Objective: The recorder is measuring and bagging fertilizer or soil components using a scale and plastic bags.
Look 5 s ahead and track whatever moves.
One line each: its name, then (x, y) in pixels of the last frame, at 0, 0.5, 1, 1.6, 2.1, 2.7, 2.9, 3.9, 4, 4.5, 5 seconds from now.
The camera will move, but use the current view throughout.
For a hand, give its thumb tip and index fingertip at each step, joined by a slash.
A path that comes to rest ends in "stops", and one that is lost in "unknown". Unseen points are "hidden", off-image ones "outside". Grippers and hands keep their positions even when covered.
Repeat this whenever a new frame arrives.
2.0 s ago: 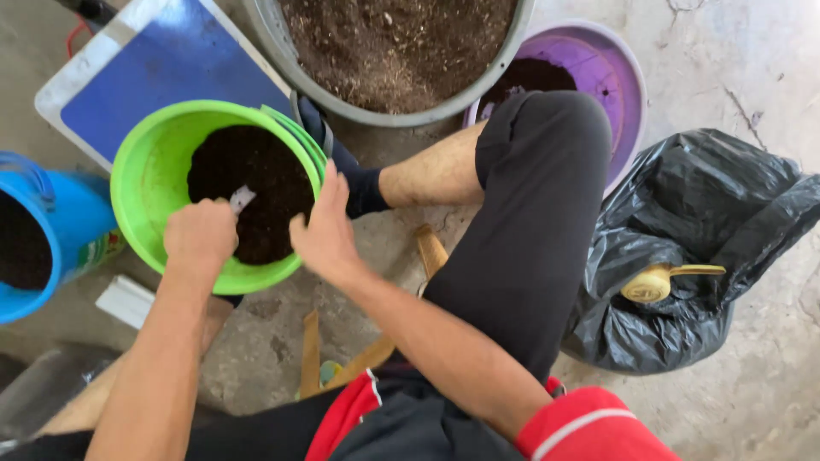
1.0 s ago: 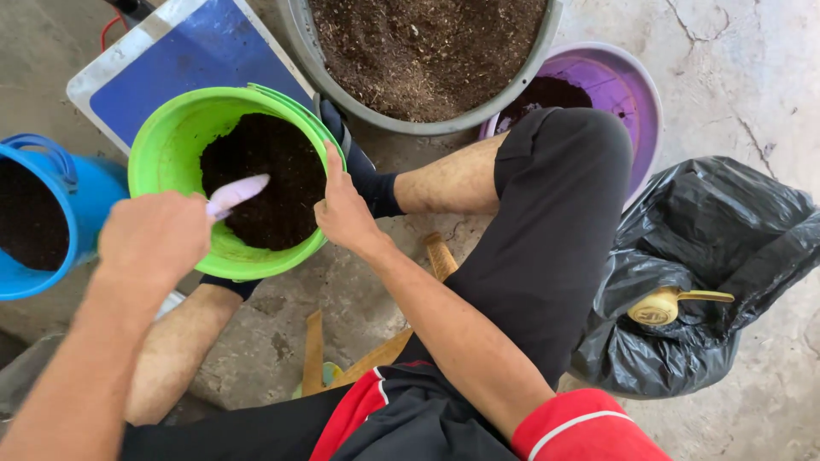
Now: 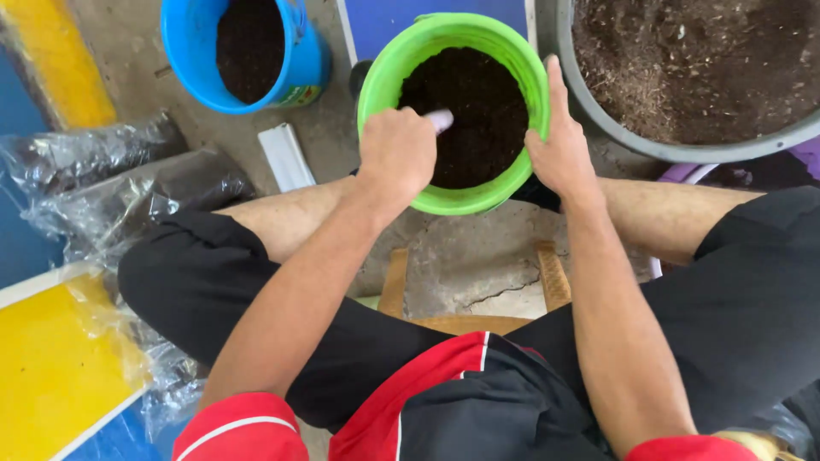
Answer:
green plastic bucket: (454, 114) (449, 122) (443, 103) (443, 103) (447, 92) (445, 123) (457, 115) (454, 112) (456, 95) (456, 105) (456, 102)
small lilac plastic scoop: (437, 122) (422, 95) (455, 134) (460, 152) (442, 116) (406, 85) (445, 82) (460, 144) (460, 120) (467, 154) (463, 145)
left hand: (416, 141)/(426, 138) (410, 95)/(409, 100) (428, 149)/(425, 155) (428, 150)/(429, 149) (420, 124)/(420, 129) (395, 113)/(393, 121) (427, 77)/(426, 82) (431, 146)/(431, 139) (426, 150)/(428, 141) (438, 161)/(441, 153) (437, 159)/(440, 152)
right hand: (530, 142)/(553, 68) (490, 180)/(535, 131) (499, 169)/(538, 106) (501, 165)/(541, 102) (477, 171)/(522, 141) (518, 149)/(538, 99) (498, 170)/(557, 118) (506, 169)/(551, 115) stops

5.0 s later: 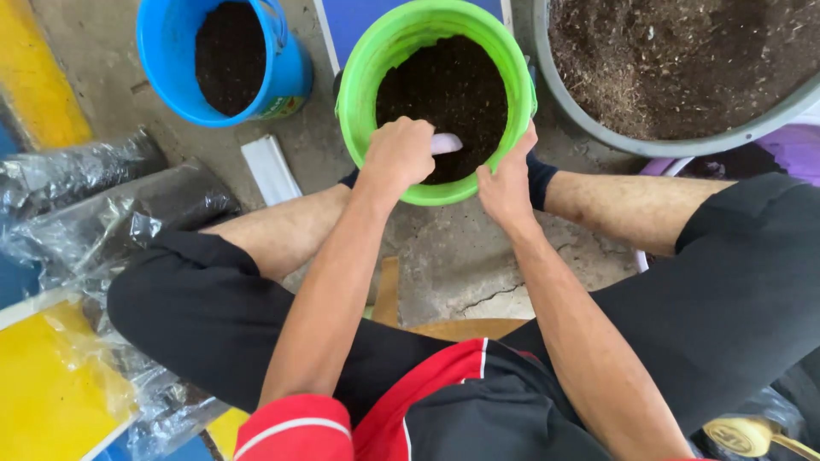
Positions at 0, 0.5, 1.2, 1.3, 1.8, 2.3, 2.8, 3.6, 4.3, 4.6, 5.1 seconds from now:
green plastic bucket: (436, 101) (428, 109) (441, 118) (439, 124) (438, 111) (438, 108) (436, 101) (438, 93) (437, 112) (437, 98) (444, 110)
small lilac plastic scoop: (443, 143) (445, 119) (450, 80) (441, 84) (448, 134) (453, 139) (451, 145) (446, 153) (447, 160) (406, 106) (441, 78)
left hand: (418, 158)/(421, 150) (443, 126)/(444, 127) (435, 69)/(431, 68) (423, 81)/(422, 76) (436, 153)/(436, 156) (442, 153)/(441, 152) (436, 159)/(432, 161) (431, 173)/(430, 168) (437, 165)/(443, 165) (381, 137)/(381, 128) (420, 92)/(423, 81)
right hand: (489, 167)/(527, 114) (487, 165)/(523, 113) (495, 173)/(534, 127) (498, 174)/(533, 128) (502, 169)/(535, 120) (502, 163)/(530, 117) (505, 157)/(527, 103) (508, 150)/(530, 97) (469, 178)/(518, 140) (479, 171)/(530, 120) (472, 178)/(538, 139)

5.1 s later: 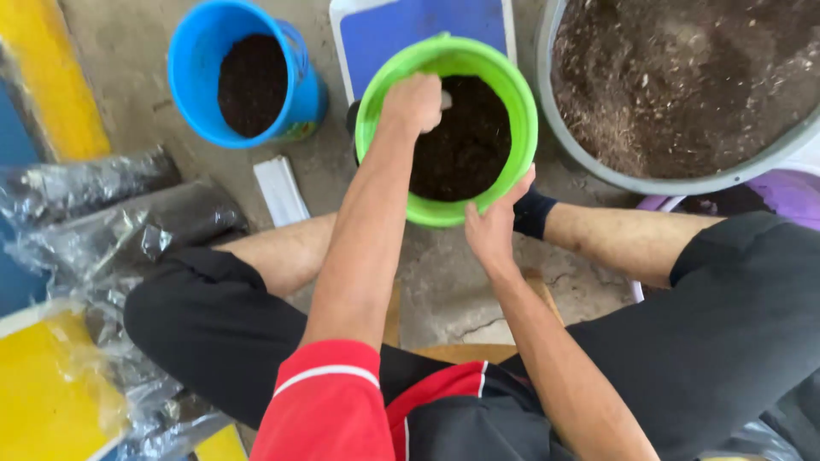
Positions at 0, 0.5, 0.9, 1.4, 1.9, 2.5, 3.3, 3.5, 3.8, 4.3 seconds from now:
small lilac plastic scoop: (445, 100) (441, 147) (442, 137) (422, 120) (427, 124) (430, 164) (449, 177) (433, 148) (450, 197) (440, 194)
left hand: (425, 113)/(428, 103) (430, 170)/(430, 165) (416, 150)/(416, 139) (399, 141)/(402, 133) (399, 144)/(402, 136) (406, 177)/(409, 170) (438, 180)/(437, 169) (407, 160)/(403, 153) (438, 194)/(440, 185) (422, 187)/(418, 176)
right hand: (473, 196)/(537, 159) (476, 198)/(534, 153) (475, 194)/(533, 148) (478, 192)/(537, 149) (485, 191)/(538, 142) (486, 189)/(535, 136) (487, 183)/(539, 132) (490, 183)/(539, 128) (483, 181)/(534, 129) (484, 178)/(534, 123)

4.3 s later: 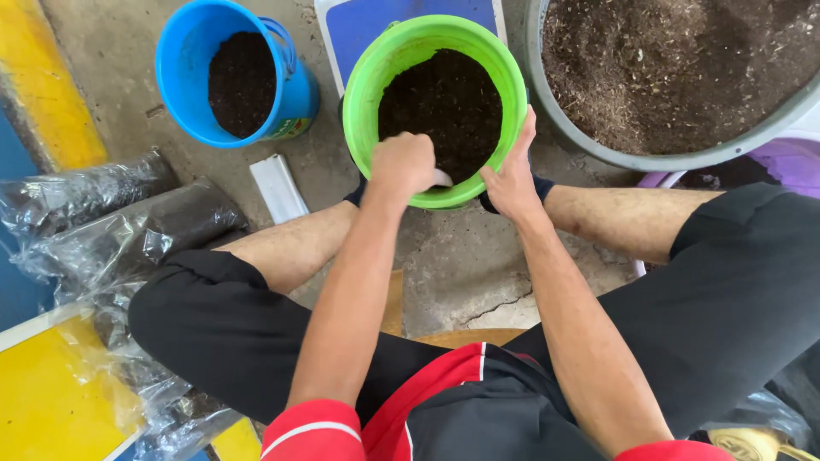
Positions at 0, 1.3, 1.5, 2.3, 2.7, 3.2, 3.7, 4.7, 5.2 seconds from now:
green plastic bucket: (434, 111) (444, 116) (432, 117) (447, 112) (443, 116) (447, 109) (441, 121) (453, 125) (444, 120)
small lilac plastic scoop: (441, 178) (425, 134) (434, 144) (452, 75) (435, 100) (449, 94) (440, 119) (468, 130) (430, 141)
left hand: (423, 172)/(419, 161) (410, 142)/(399, 134) (419, 160)/(424, 145) (431, 67)/(435, 63) (409, 105)/(413, 98) (435, 110)/(425, 102) (437, 125)/(420, 123) (450, 130)/(442, 127) (408, 159)/(409, 149)
right hand: (485, 161)/(534, 104) (507, 153)/(531, 76) (501, 145)/(527, 76) (477, 184)/(504, 162) (480, 184)/(504, 160) (496, 173)/(516, 142) (466, 193)/(519, 153) (502, 170)/(548, 128) (500, 176)/(527, 146)

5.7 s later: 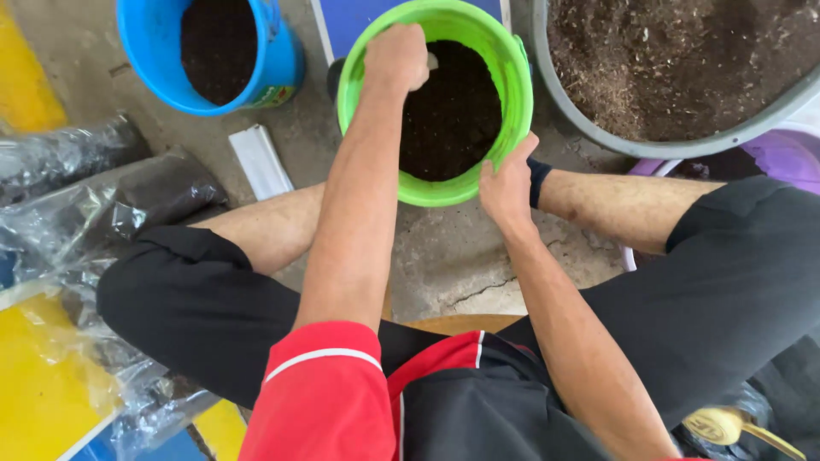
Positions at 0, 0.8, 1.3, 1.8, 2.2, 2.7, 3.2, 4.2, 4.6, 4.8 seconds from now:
green plastic bucket: (436, 102) (435, 104) (428, 100) (434, 94) (438, 106) (429, 124) (429, 114) (439, 104) (422, 85) (427, 93)
small lilac plastic scoop: (430, 61) (428, 88) (428, 125) (439, 117) (451, 145) (432, 162) (447, 160) (440, 160) (409, 48) (415, 57)
left hand: (415, 70)/(407, 63) (443, 108)/(391, 98) (403, 139)/(404, 131) (415, 141)/(417, 134) (424, 154)/(425, 146) (414, 172)/(412, 161) (426, 169)/(425, 164) (414, 169)/(417, 162) (394, 68)/(389, 57) (394, 67)/(389, 57)
right hand: (488, 166)/(520, 135) (484, 162)/(516, 137) (500, 146)/(523, 119) (477, 160)/(519, 135) (503, 150)/(528, 118) (469, 188)/(532, 140) (485, 168)/(532, 108) (448, 191)/(502, 159) (460, 174)/(501, 129) (460, 180)/(499, 138)

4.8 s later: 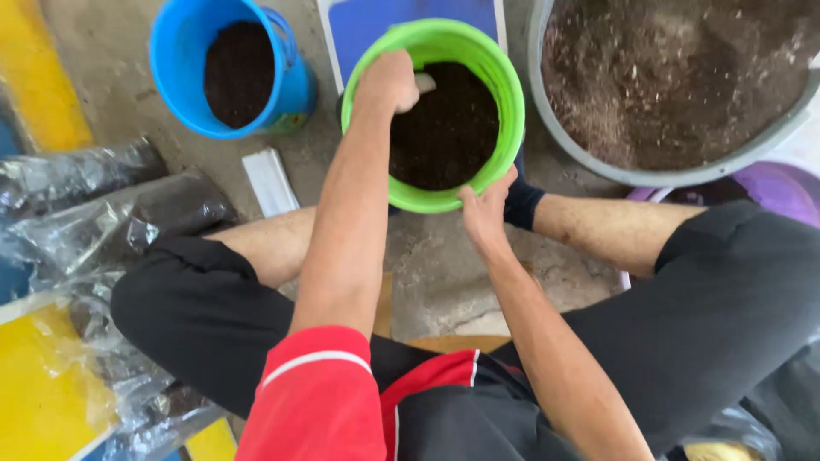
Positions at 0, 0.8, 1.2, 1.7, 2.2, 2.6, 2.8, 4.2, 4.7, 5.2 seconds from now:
green plastic bucket: (433, 115) (429, 120) (431, 125) (432, 126) (438, 127) (416, 155) (424, 141) (417, 132) (430, 122) (427, 136)
small lilac plastic scoop: (423, 83) (437, 97) (451, 126) (436, 153) (436, 168) (430, 193) (443, 151) (394, 102) (408, 136) (429, 113)
left hand: (403, 91)/(398, 82) (413, 120)/(412, 112) (436, 130)/(426, 118) (411, 152)/(410, 142) (414, 173)/(413, 163) (419, 189)/(420, 181) (410, 171)/(416, 167) (386, 108)/(378, 105) (384, 152)/(386, 146) (415, 118)/(410, 118)
right hand: (464, 197)/(502, 157) (466, 193)/(499, 156) (466, 195)/(498, 157) (476, 195)/(506, 151) (456, 199)/(524, 163) (465, 200)/(512, 145) (484, 190)/(533, 138) (474, 188)/(501, 142) (481, 186)/(507, 145) (489, 183)/(506, 127)

